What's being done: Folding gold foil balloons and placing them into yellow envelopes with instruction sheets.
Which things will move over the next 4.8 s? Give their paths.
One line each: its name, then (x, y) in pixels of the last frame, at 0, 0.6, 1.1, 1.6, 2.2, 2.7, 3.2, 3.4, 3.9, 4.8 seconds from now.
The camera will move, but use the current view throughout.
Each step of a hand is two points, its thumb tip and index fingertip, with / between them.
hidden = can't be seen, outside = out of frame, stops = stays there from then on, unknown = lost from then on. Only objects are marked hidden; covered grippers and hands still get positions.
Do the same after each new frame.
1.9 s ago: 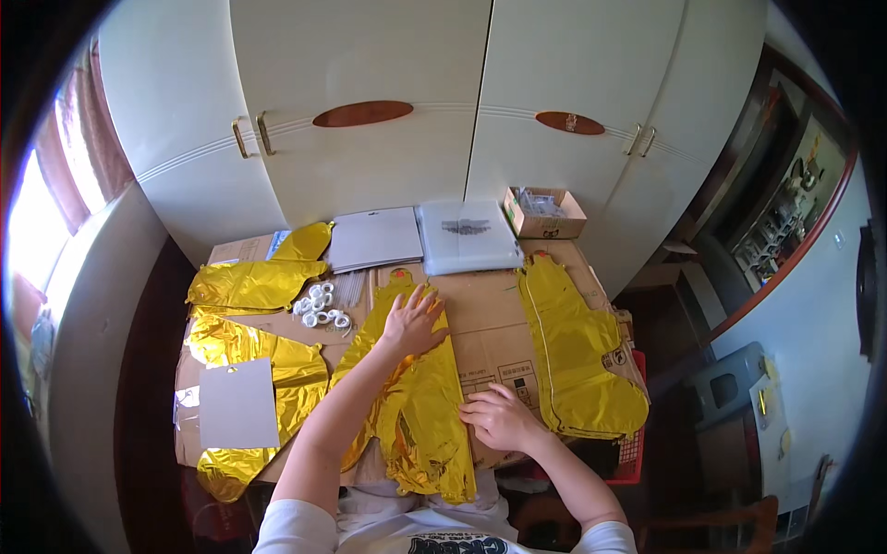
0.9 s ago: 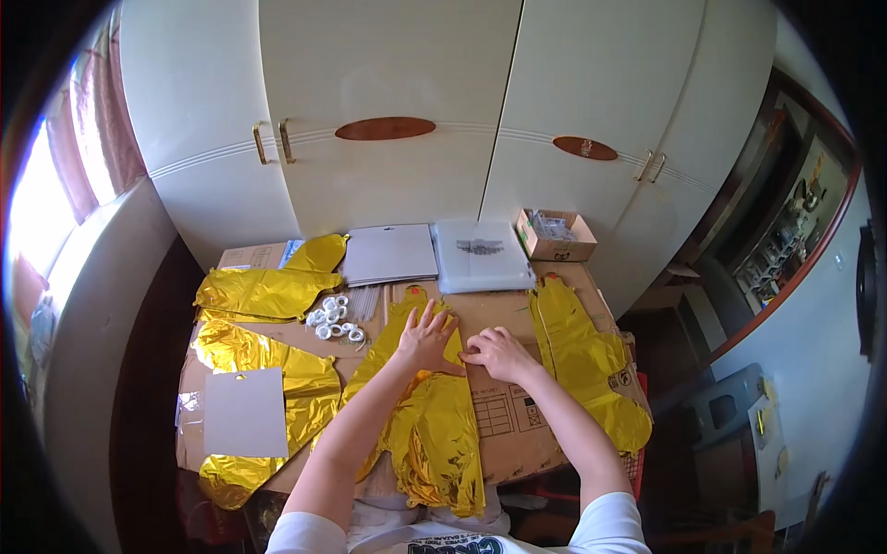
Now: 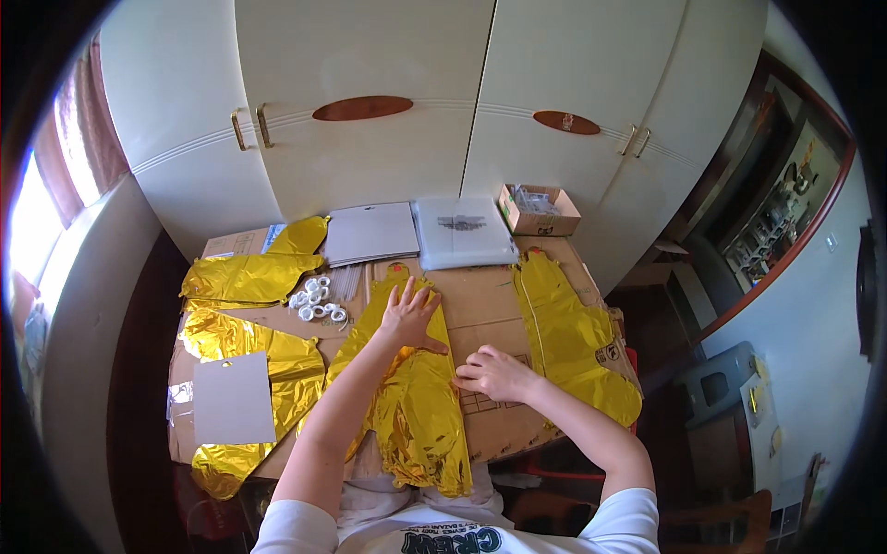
gold foil letter balloon stack: (413, 382) (414, 382) (415, 384) (413, 386) (404, 377) (409, 381) (405, 385) (400, 388) stops
right hand: (474, 384)/(456, 380) (476, 409)/(461, 403) (480, 420)/(463, 412) (480, 417)/(466, 414) (420, 408)/(408, 386) (386, 398)/(379, 376) (392, 397)/(388, 376) (398, 411)/(389, 387) (430, 436)/(429, 389) (449, 433)/(448, 397)

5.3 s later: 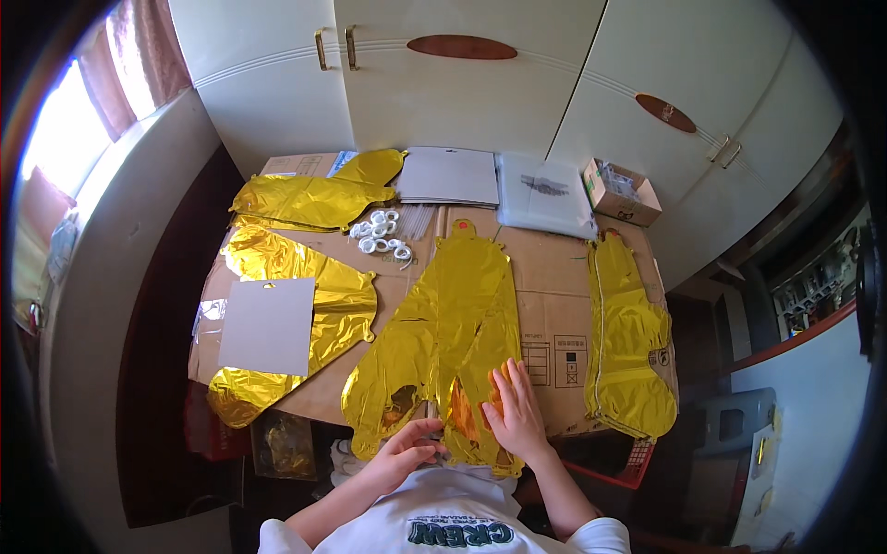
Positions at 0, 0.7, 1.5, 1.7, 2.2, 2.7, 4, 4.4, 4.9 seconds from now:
gold foil letter balloon stack: (448, 346) (448, 346) (450, 345) (451, 344) (453, 342) (455, 345) (480, 341) stops
left hand: (430, 449)/(438, 422) (432, 440)/(435, 413) (436, 429)/(444, 399) (436, 426)/(445, 396) (353, 430)/(336, 435) (396, 431)/(387, 430) (437, 270)/(441, 274) (443, 270)/(444, 248) (466, 373)/(461, 316)
right hand: (485, 405)/(497, 370) (479, 407)/(495, 373) (476, 407)/(493, 372) (475, 407)/(493, 372) (493, 368)/(502, 333) (481, 358)/(492, 322) (492, 380)/(498, 361) (498, 383)/(500, 366) (501, 382)/(496, 374)

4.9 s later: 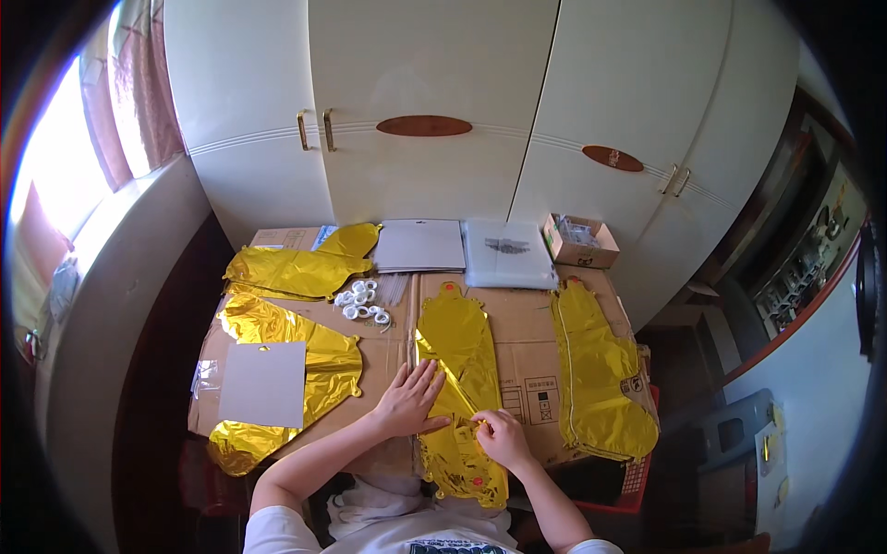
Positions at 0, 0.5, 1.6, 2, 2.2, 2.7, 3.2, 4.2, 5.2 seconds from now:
gold foil letter balloon stack: (460, 391) (468, 390) (479, 391) stops
left hand: (448, 420)/(440, 370) (468, 432)/(465, 386) unknown
right hand: (481, 426)/(477, 418) (498, 420)/(491, 416) (434, 331)/(442, 330) (494, 413)/(488, 398) (492, 439)/(484, 421) (494, 442)/(487, 427) (493, 444)/(489, 430) (493, 443)/(488, 431) (468, 444)/(440, 439)

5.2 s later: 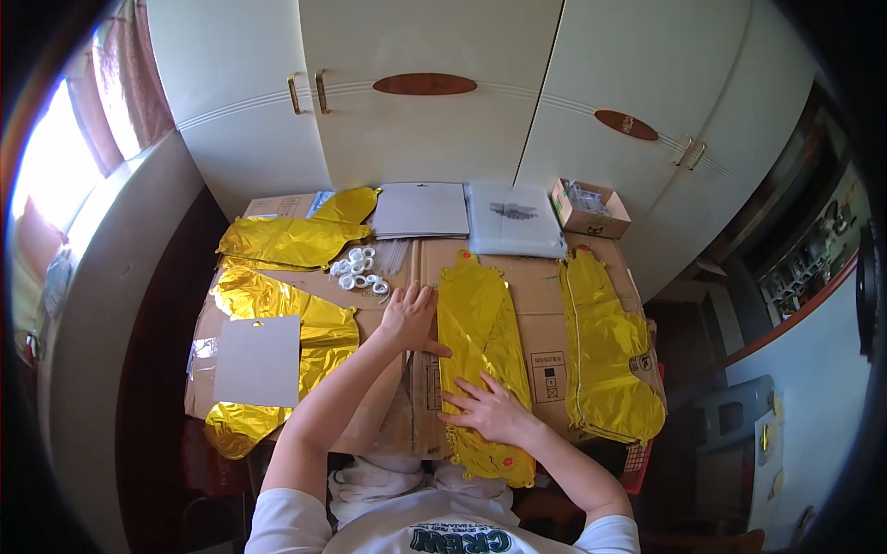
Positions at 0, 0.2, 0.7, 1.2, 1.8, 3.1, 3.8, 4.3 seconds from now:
printed FALL card with grey back: (258, 361) (258, 361) (258, 361) (258, 361) (258, 361) (258, 361) (266, 380) (300, 427)
left hand: (446, 355)/(432, 290) (447, 348)/(431, 287) (441, 308)/(423, 262) (444, 409)/(445, 376) (448, 354)/(438, 308) (470, 410)/(479, 364) (284, 424)/(253, 371) (280, 457)/(289, 441)
right hand: (470, 421)/(440, 416) (470, 423)/(441, 418) (472, 425)/(438, 417) (474, 423)/(440, 418) (469, 423)/(436, 420) (523, 434)/(516, 416) (503, 388)/(499, 364) (526, 398)/(525, 374)

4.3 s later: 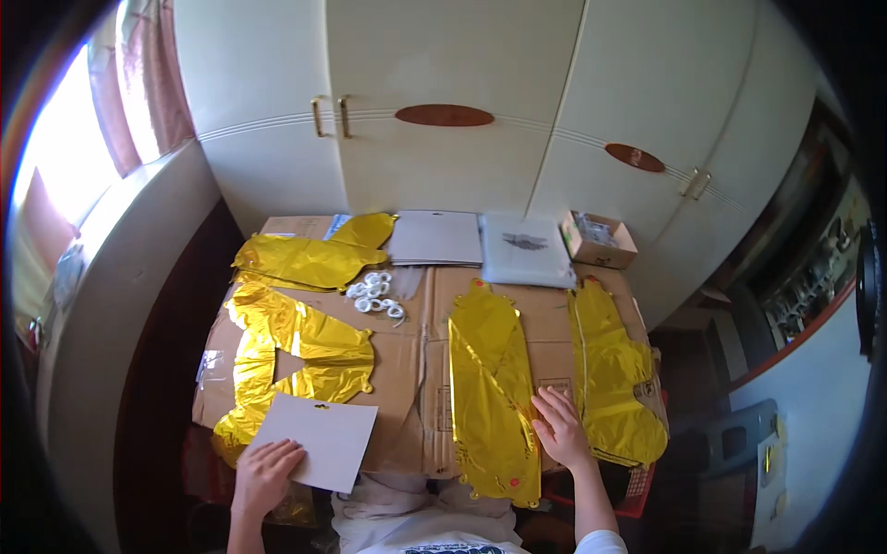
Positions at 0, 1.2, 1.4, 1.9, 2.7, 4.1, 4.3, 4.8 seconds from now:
printed FALL card with grey back: (312, 440) (492, 357) stops
left hand: (289, 468)/(299, 453) (493, 381)/(511, 360) (492, 386)/(510, 369) (493, 395)/(510, 377) (463, 401)/(480, 396) (472, 398)/(492, 382) (472, 399)/(492, 385) (472, 402)/(492, 394)
right hand: (534, 422)/(534, 399) (517, 382)/(513, 369) (520, 389)/(517, 372) (547, 426)/(535, 409) (526, 412)/(512, 400) (522, 408)/(520, 391) (519, 412)/(520, 392) (541, 427)/(527, 415)

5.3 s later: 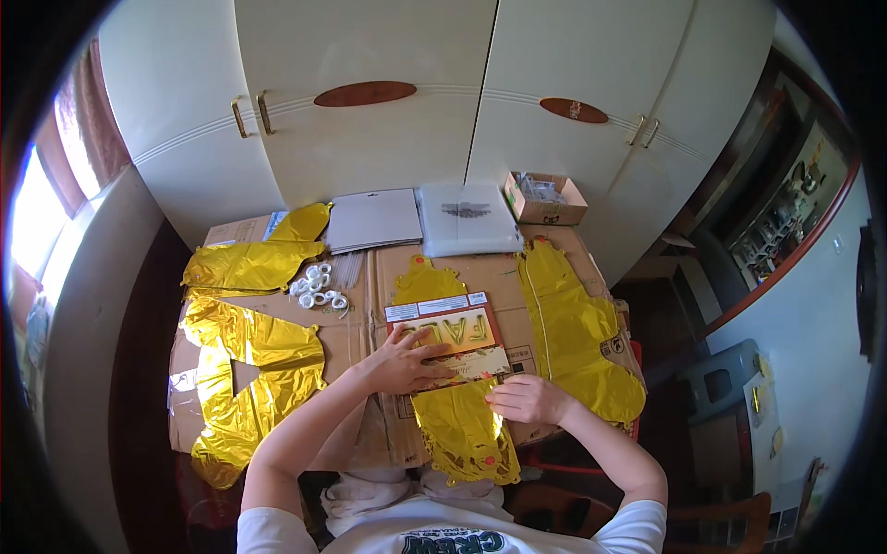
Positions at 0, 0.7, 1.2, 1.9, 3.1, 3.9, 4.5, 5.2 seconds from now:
gold foil letter balloon stack: (453, 379) (450, 385) (448, 363) (442, 342) (440, 340) stops
left hand: (433, 383)/(452, 373) (432, 382)/(453, 373) (414, 384)/(433, 368) (412, 373)/(422, 361) (418, 364)/(405, 361) (425, 361)/(414, 339) (480, 422)/(478, 373) (478, 425)/(467, 375)
right hand: (504, 408)/(495, 406) (494, 389)/(487, 378) (486, 375)/(487, 367) (479, 353)/(486, 330) (478, 351)/(478, 331) (476, 348)/(472, 327) (475, 349)/(473, 326) (416, 392)/(409, 383)

